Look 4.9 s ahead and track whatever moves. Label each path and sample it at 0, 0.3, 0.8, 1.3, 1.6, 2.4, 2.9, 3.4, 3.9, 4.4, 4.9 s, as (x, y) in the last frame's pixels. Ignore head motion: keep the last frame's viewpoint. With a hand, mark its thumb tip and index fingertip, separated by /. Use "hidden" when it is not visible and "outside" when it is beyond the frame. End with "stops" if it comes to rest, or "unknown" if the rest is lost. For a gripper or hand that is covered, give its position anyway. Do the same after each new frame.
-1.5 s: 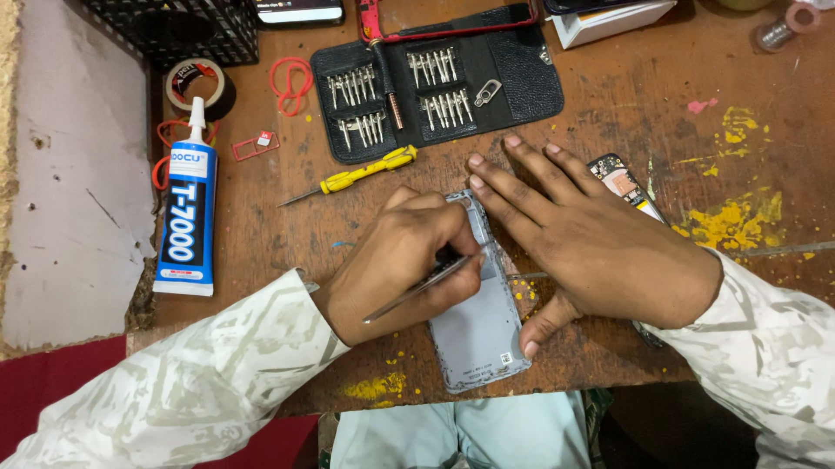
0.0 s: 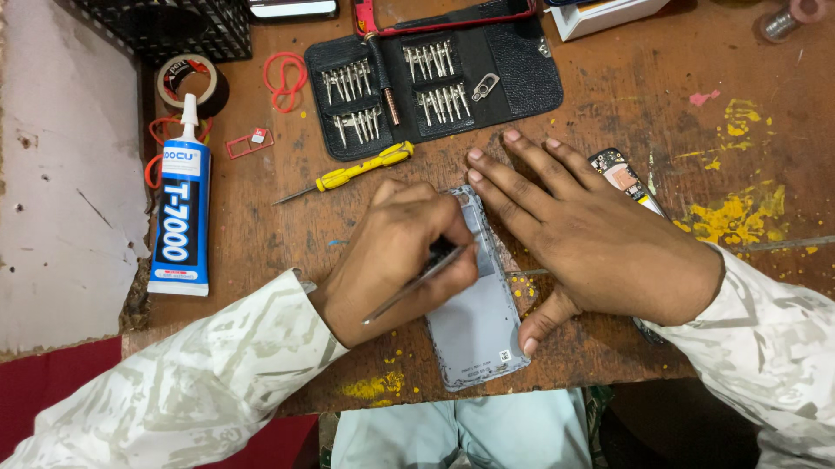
metal tweezers: (421, 279) (423, 277) (422, 270) (422, 271) (420, 269) (422, 266) (419, 261) stops
left hand: (470, 263)/(458, 248) (469, 263)/(458, 251) (473, 256)/(460, 241) (470, 255)/(460, 241) (471, 256)/(461, 241) (470, 248)/(458, 232) (467, 239)/(455, 223) stops

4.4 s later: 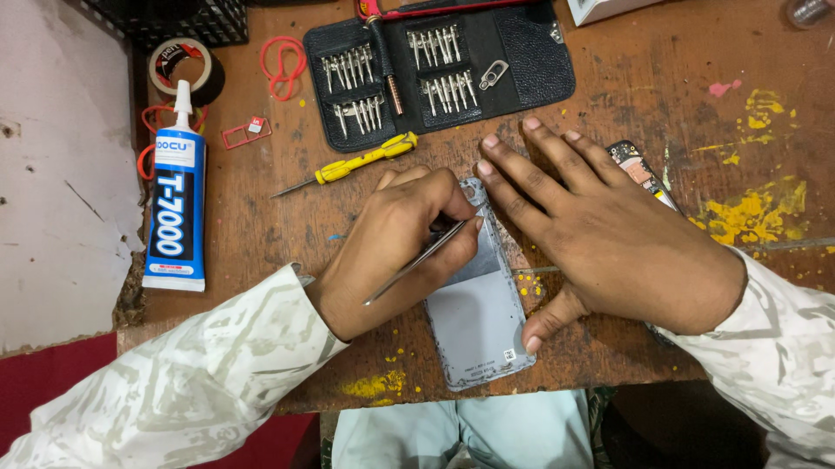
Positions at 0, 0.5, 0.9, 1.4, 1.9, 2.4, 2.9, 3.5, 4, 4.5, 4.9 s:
right hand: (535, 356)/(491, 167) (531, 354)/(492, 168) (532, 355)/(493, 167) (538, 349)/(492, 170) (536, 356)/(494, 166) (535, 359)/(495, 164) (529, 352)/(533, 230) (470, 399)/(503, 326) (493, 356)/(462, 301) stops

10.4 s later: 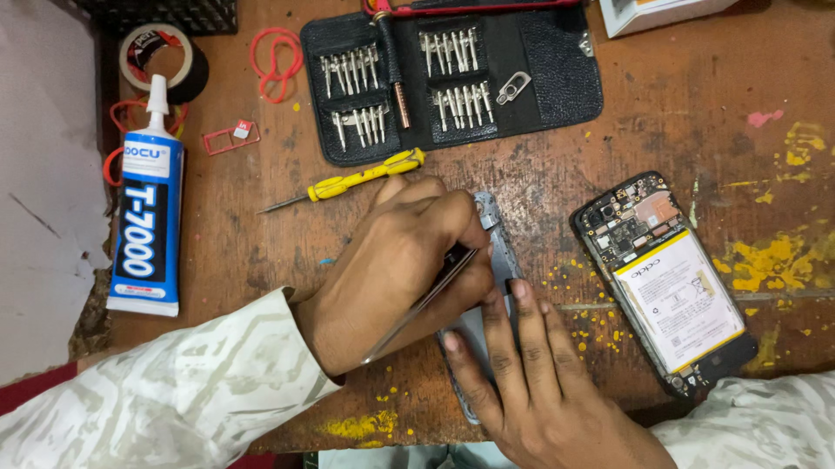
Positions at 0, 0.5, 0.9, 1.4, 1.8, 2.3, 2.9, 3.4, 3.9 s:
metal tweezers: (427, 300) (425, 301) (427, 300) (425, 302) (425, 301) (424, 313) stops
left hand: (483, 271)/(471, 252) (484, 278)/(476, 260) (485, 271)/(473, 251) (483, 275)/(473, 252) (482, 278)/(473, 252) (486, 304)/(476, 280) (488, 289)/(472, 269) (488, 299)/(478, 280) (493, 291)/(477, 273)

